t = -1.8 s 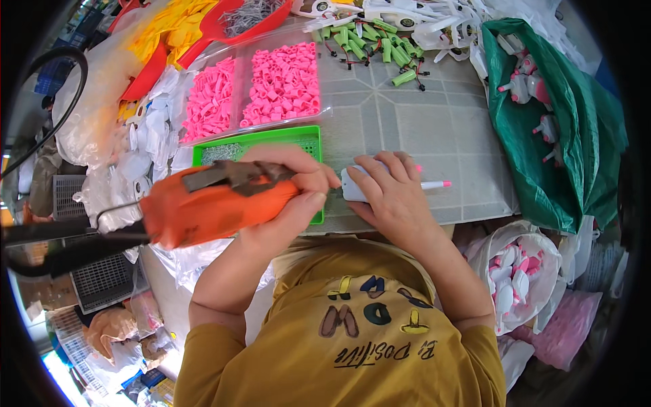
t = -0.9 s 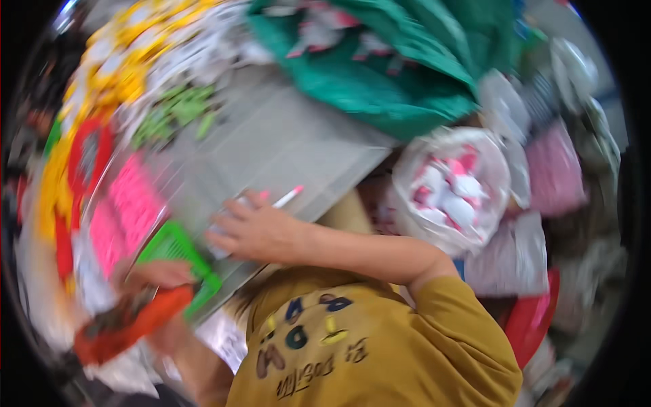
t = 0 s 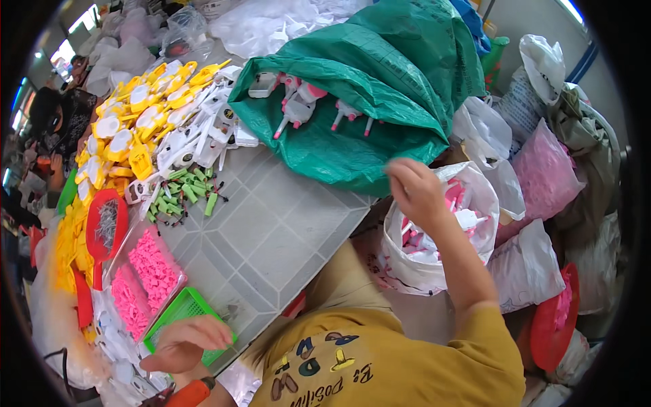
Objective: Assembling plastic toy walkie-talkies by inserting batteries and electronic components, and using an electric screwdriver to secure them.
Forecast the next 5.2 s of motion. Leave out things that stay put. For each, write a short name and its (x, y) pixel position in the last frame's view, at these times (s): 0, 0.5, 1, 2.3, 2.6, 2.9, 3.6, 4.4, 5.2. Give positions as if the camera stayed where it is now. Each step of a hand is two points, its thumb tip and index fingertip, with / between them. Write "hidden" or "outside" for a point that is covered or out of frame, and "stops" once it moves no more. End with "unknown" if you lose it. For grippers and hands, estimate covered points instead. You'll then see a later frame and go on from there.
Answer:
white and pink toy walkie-talkie: hidden hidden (321, 195) (276, 266) (277, 269) (277, 270) (276, 273) (280, 269) (287, 269)
left hand: (133, 365)/(212, 347) (205, 271)/(208, 263) (177, 210)/(178, 204) (249, 283)/(250, 270) (251, 284)/(250, 274) (252, 282)/(249, 274) (256, 286)/(253, 279) (259, 290)/(254, 288) (264, 291)/(256, 290)
right hand: (395, 178)/(390, 168) (358, 109)/(341, 97) (342, 158)/(311, 170) (281, 246)/(257, 249) (278, 273)/(260, 257) (272, 268)/(264, 257) (272, 273)/(264, 261) (272, 272)/(272, 256) (278, 286)/(282, 252)

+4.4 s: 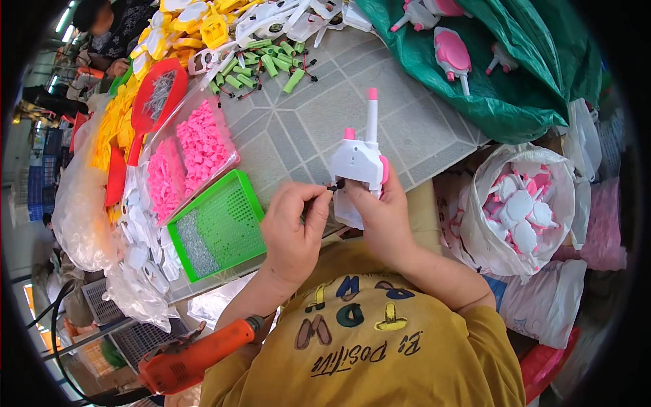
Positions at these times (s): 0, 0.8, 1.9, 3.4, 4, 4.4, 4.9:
green battery with wire connector: (328, 190) (331, 194) hidden (353, 192) stops
left hand: (324, 196)/(318, 192) (331, 199)/(323, 195) (335, 200)/(330, 192) (356, 201)/(355, 175) (355, 195)/(345, 177) (357, 194)/(348, 177) (352, 192)/(345, 176)
right hand: (347, 178)/(351, 159) (348, 198)/(367, 158) (352, 195)/(363, 160) (367, 170)/(350, 142) (375, 162)/(351, 145) stops

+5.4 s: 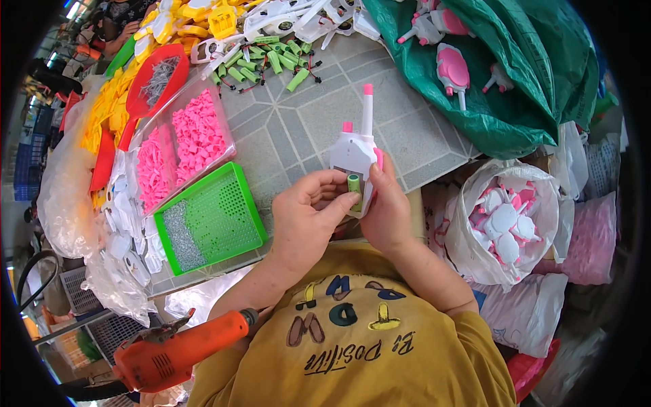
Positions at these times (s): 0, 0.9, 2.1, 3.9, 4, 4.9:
white and pink toy walkie-talkie: (355, 171) (362, 157) (357, 154) (356, 178) (355, 183) (352, 172)
green battery with wire connector: (354, 190) (370, 172) (358, 174) hidden hidden (358, 189)
left hand: (352, 195)/(345, 176) (346, 195)/(314, 152) (346, 192)/(341, 181) (323, 180)/(311, 149) (318, 174)/(315, 155) (201, 169)/(189, 152)
right hand: (373, 167)/(355, 147) (363, 176)/(353, 133) (359, 177)/(360, 132) (352, 191)/(354, 156) (354, 201)/(350, 164) (351, 182)/(352, 138)

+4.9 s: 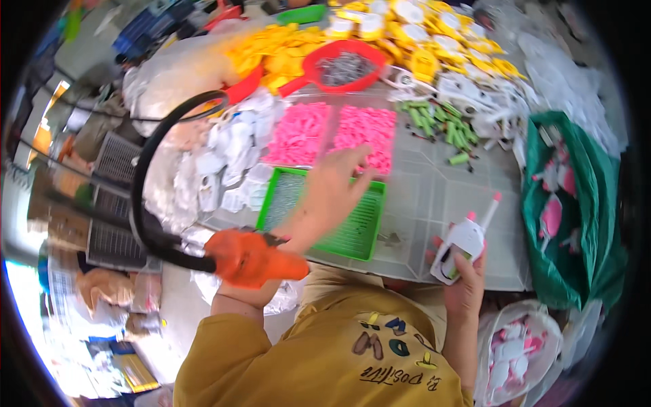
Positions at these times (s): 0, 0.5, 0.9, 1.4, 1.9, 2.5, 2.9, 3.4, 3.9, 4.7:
orange electric screwdriver: (254, 260) (254, 260) (254, 260) (254, 260) (254, 260) (254, 260) (254, 260) (254, 260) (254, 260) (313, 182)
white and pink toy walkie-talkie: (459, 250) (471, 238) (468, 243) (472, 241) (461, 209) (467, 211) (463, 216) (452, 217) (432, 231) (410, 229)
green battery with wire connector: (455, 265) (469, 254) (465, 258) (468, 255) (453, 221) hidden hidden hidden hidden hidden
white plastic battery cover: hidden hidden hidden hidden (417, 196) (449, 213) (452, 220) (443, 220) (425, 227) (399, 224)
left hand: (369, 173)/(367, 152) (236, 150)/(230, 145) (240, 149)/(236, 156) (243, 151)/(239, 158) (396, 211)/(399, 167) (436, 238)/(429, 203) (433, 245)/(429, 211) (424, 236)/(446, 215) (411, 232)/(425, 203) (360, 203)/(356, 177)
right hand: (457, 257)/(471, 227) (482, 249)/(483, 221) (472, 251)/(481, 219) (474, 248)/(486, 217) (454, 223)/(471, 189) (480, 221)/(480, 196) (455, 225)/(478, 195) (457, 213)/(455, 200) (428, 242)/(439, 208) (399, 243)/(405, 216)

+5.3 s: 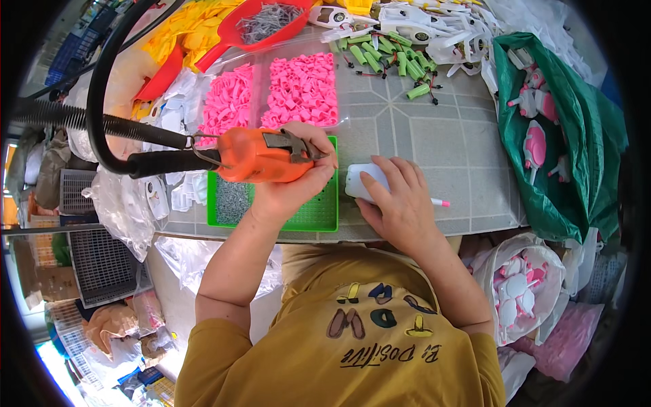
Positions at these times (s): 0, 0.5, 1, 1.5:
orange electric screwdriver: (267, 156) (254, 176) (302, 140) (281, 253)
white and pink toy walkie-talkie: (376, 185) (375, 186) (378, 182) (509, 212)
white plastic battery cover: (362, 181) (361, 182) (370, 176) (505, 208)
left hand: (326, 170)/(319, 149) (333, 182)/(323, 156) (331, 148)/(329, 149) (172, 213)/(283, 146)
right hand: (368, 202)/(366, 174) (366, 203)/(366, 176) (367, 202)/(366, 175) (484, 223)/(518, 210)

